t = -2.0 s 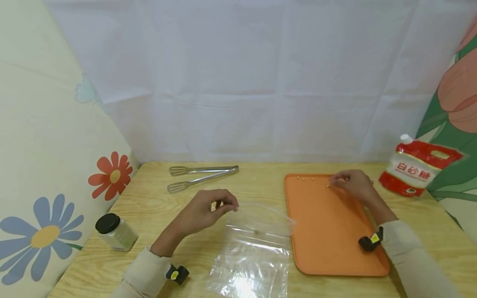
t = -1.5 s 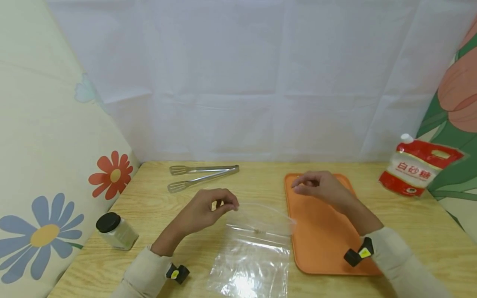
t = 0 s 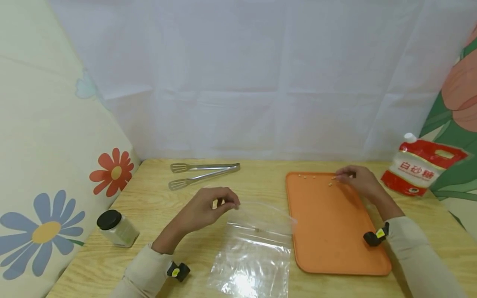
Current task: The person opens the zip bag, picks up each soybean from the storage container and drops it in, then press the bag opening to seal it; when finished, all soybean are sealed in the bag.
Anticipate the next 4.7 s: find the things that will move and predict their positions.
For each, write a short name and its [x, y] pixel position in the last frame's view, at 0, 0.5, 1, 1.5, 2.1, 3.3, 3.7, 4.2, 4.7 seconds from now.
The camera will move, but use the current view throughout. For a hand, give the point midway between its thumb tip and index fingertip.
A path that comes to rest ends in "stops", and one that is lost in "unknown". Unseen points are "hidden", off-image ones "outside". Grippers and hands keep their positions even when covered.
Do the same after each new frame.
small pale soybean: [332, 180] [332, 180] [332, 180] [290, 189] [275, 207] hidden hidden hidden hidden
right hand: [318, 175] [320, 179] [315, 178] [276, 190] [263, 206] [314, 180] stops

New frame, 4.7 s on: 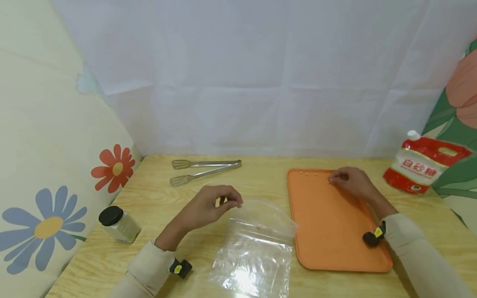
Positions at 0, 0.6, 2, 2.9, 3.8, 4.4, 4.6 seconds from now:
small pale soybean: [329, 181] [311, 176] hidden hidden hidden hidden hidden
small pale soybean: hidden hidden hidden [328, 182] [314, 174] [290, 189] [288, 190]
right hand: [312, 178] [294, 177] [291, 175] [310, 181] [297, 174] [276, 188] [273, 190]

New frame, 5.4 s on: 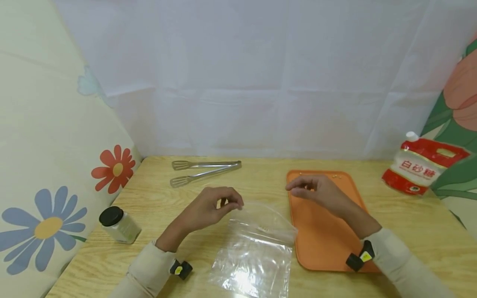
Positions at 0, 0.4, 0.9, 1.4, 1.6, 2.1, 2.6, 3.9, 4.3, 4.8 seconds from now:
right hand: [275, 189] [296, 173] [298, 174] [298, 173] [298, 173] [297, 173] [291, 173] [268, 199] [290, 174] [289, 173]

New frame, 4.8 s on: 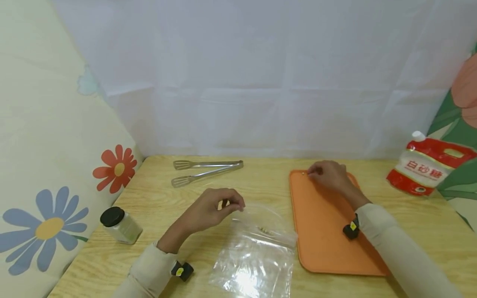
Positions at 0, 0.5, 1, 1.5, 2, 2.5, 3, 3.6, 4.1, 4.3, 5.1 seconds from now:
small pale soybean: [308, 175] [310, 174] [308, 174] [302, 183] [291, 197] [277, 217] hidden hidden hidden hidden hidden
small pale soybean: [303, 174] [303, 174] [303, 174] [303, 174] [303, 174] [303, 174] [303, 173] [303, 173] [304, 173] [305, 174] [293, 181]
right hand: [291, 173] [293, 173] [291, 175] [286, 183] [276, 197] [262, 215] [279, 177] [285, 172] [287, 173] [288, 174] [277, 182]

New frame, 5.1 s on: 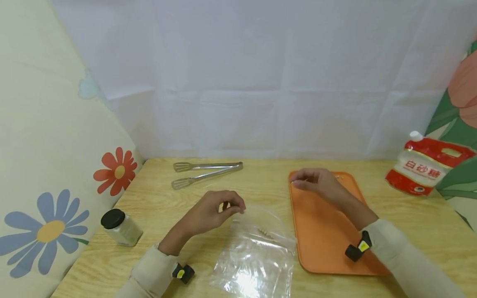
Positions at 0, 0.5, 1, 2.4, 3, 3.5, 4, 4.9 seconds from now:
small pale soybean: [292, 182] [279, 202] hidden hidden hidden hidden hidden hidden
small pale soybean: [340, 177] [340, 177] [340, 177] [340, 177] [341, 176] [340, 175] [315, 178] [284, 215]
right hand: [276, 183] [265, 202] [267, 200] [324, 176] [324, 176] [323, 173] [299, 179] [269, 213]

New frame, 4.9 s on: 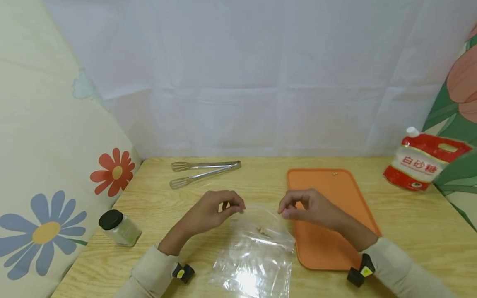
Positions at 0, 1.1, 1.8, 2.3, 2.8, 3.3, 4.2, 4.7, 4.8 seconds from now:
small pale soybean: [335, 174] [335, 174] [335, 174] [336, 174] [328, 175] [311, 191] hidden hidden hidden
right hand: [267, 211] [321, 169] [318, 172] [319, 173] [311, 175] [295, 190] [274, 194] [315, 167] [317, 168]

